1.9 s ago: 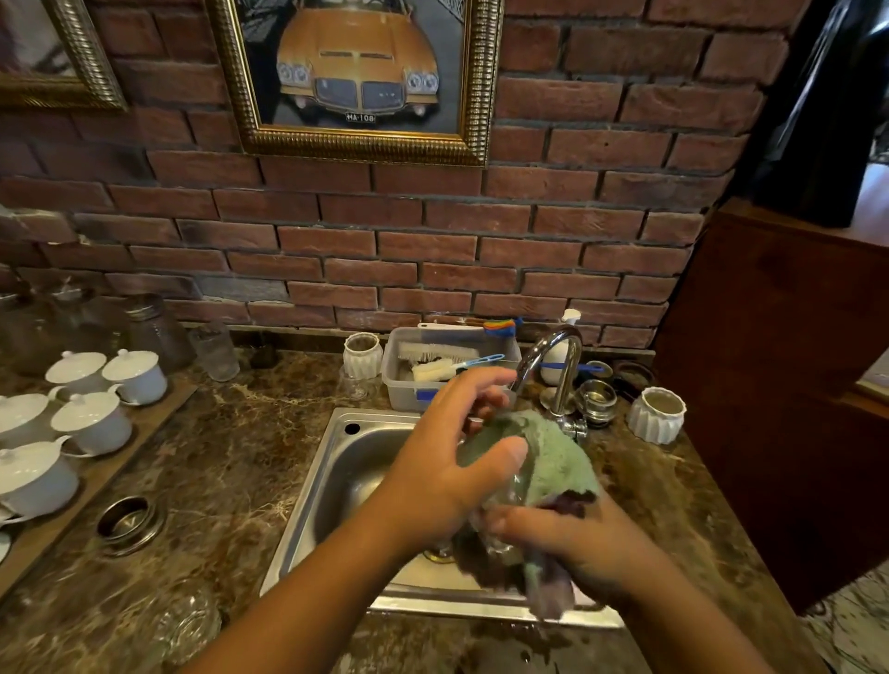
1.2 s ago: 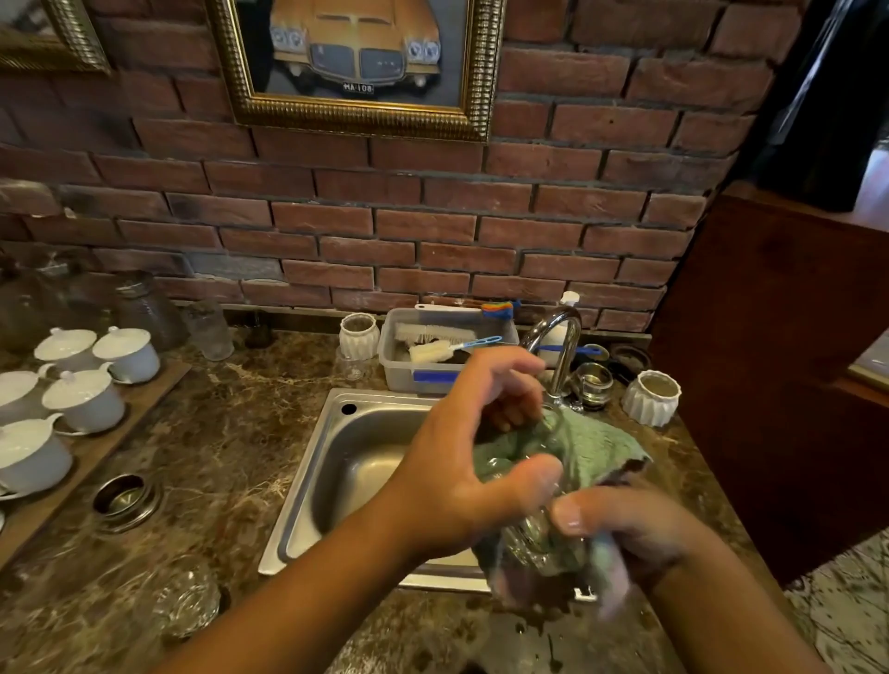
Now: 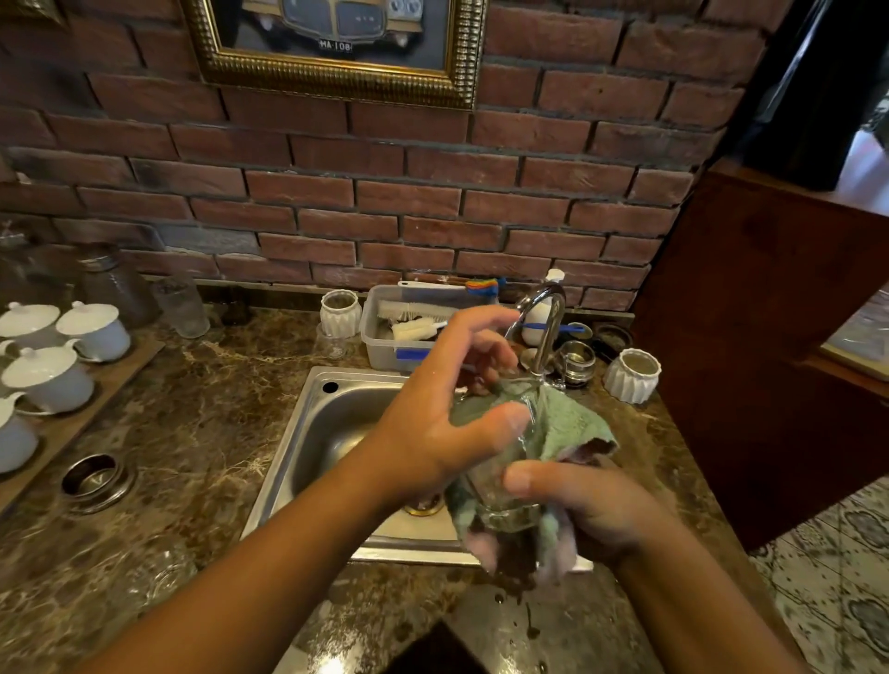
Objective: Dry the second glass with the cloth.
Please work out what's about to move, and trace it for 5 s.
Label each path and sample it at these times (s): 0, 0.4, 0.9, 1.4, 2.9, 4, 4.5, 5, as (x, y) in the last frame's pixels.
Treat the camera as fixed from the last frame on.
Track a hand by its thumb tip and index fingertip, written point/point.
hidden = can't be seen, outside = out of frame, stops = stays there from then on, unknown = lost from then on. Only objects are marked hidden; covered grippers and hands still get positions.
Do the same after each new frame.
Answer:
clear drinking glass: (506, 459) (486, 402) (517, 458) (496, 389) (485, 403) (443, 425) (447, 412) (444, 411)
green and pink cloth: (556, 452) (524, 417) (567, 446) (534, 414) (539, 462) (492, 448) (494, 440) (489, 437)
left hand: (522, 410)/(524, 324) (523, 390)/(501, 328) (541, 420)/(547, 322) (527, 380)/(507, 319) (522, 447)/(461, 335) (422, 371)/(455, 382) (415, 368)/(441, 380) (416, 369)/(439, 379)
right hand: (494, 489)/(464, 501) (458, 454)/(460, 380) (523, 521)/(499, 542) (477, 455)/(475, 407) (498, 466)/(480, 451) (448, 473)/(444, 464) (428, 433)/(421, 426) (432, 437)/(431, 430)

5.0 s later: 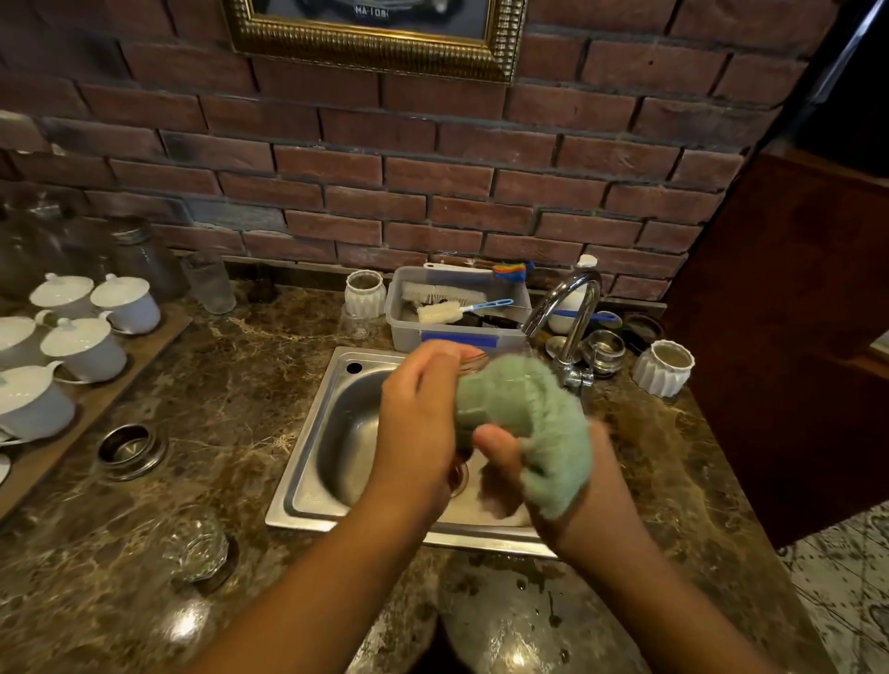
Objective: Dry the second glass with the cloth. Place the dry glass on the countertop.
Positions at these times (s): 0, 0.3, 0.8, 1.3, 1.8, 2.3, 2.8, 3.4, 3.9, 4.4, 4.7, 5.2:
clear drinking glass: (486, 397) (509, 385) (508, 386) (489, 419) (471, 460) (363, 532) (270, 549) (280, 550) stops
green and pink cloth: (539, 428) (570, 413) (574, 421) (559, 436) (524, 403) (426, 516) (376, 574) (387, 573) (435, 606) (449, 606) (444, 602) (442, 615)
left hand: (458, 353)/(482, 364) (462, 334)/(499, 345) (470, 339)/(504, 352) (488, 363)/(524, 399) (467, 400)/(513, 437) (396, 574)/(359, 496) (299, 582)/(265, 526) (273, 598)/(249, 555) (409, 582)/(417, 571) (418, 592)/(414, 563) (417, 574)/(416, 560) (412, 563)/(409, 572)
right hand: (481, 425)/(474, 417) (503, 408)/(495, 375) (502, 421)/(478, 403) (490, 463)/(499, 471) (498, 407)/(490, 393) (426, 505)/(407, 502) (387, 566)/(372, 560) (406, 615)/(383, 569) (455, 572)/(437, 575) (488, 566)/(489, 598) (479, 551)/(488, 578) (478, 591)/(481, 582)

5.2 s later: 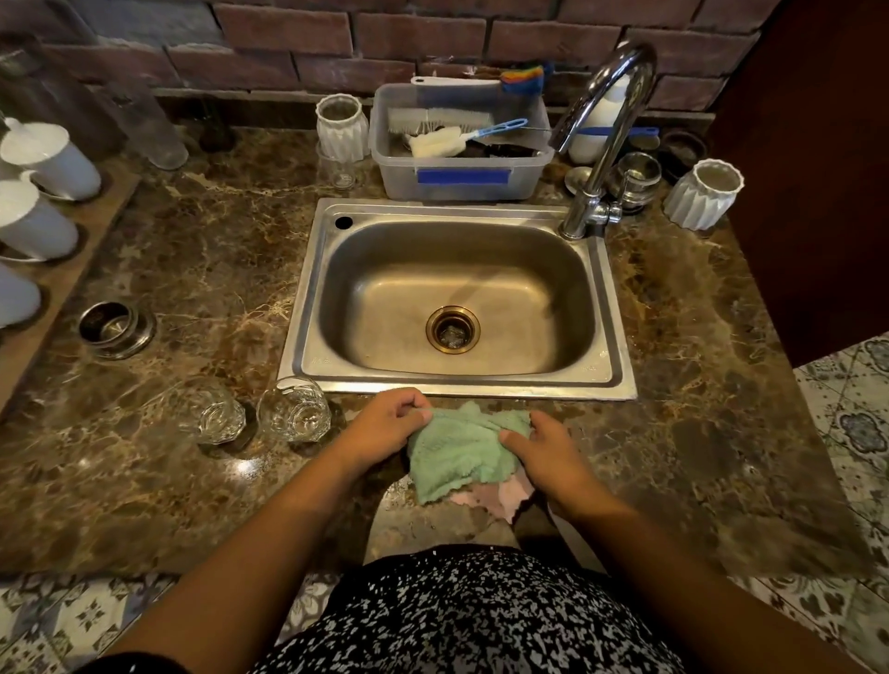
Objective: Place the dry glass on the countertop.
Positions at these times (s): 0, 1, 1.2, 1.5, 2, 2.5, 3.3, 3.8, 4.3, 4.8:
clear drinking glass: (294, 411) (294, 411) (294, 411) (294, 411) (279, 414) (285, 414) (0, 467) outside outside outside
clear drinking glass: (210, 413) (210, 413) (210, 413) (210, 413) (231, 403) (246, 418) outside outside outside outside
green and pink cloth: (467, 457) (448, 453) (443, 455) (464, 444) stops
left hand: (432, 414)/(430, 423) (429, 474)/(421, 414) (419, 482)/(407, 419) (325, 462)/(319, 428) (213, 442)/(216, 358) (211, 442)/(236, 380) outside outside outside outside
right hand: (500, 434)/(502, 426) (466, 482)/(468, 427) (464, 479)/(463, 430) (384, 451)/(389, 404) (248, 437)/(268, 359) (265, 444)/(272, 377) outside outside outside outside

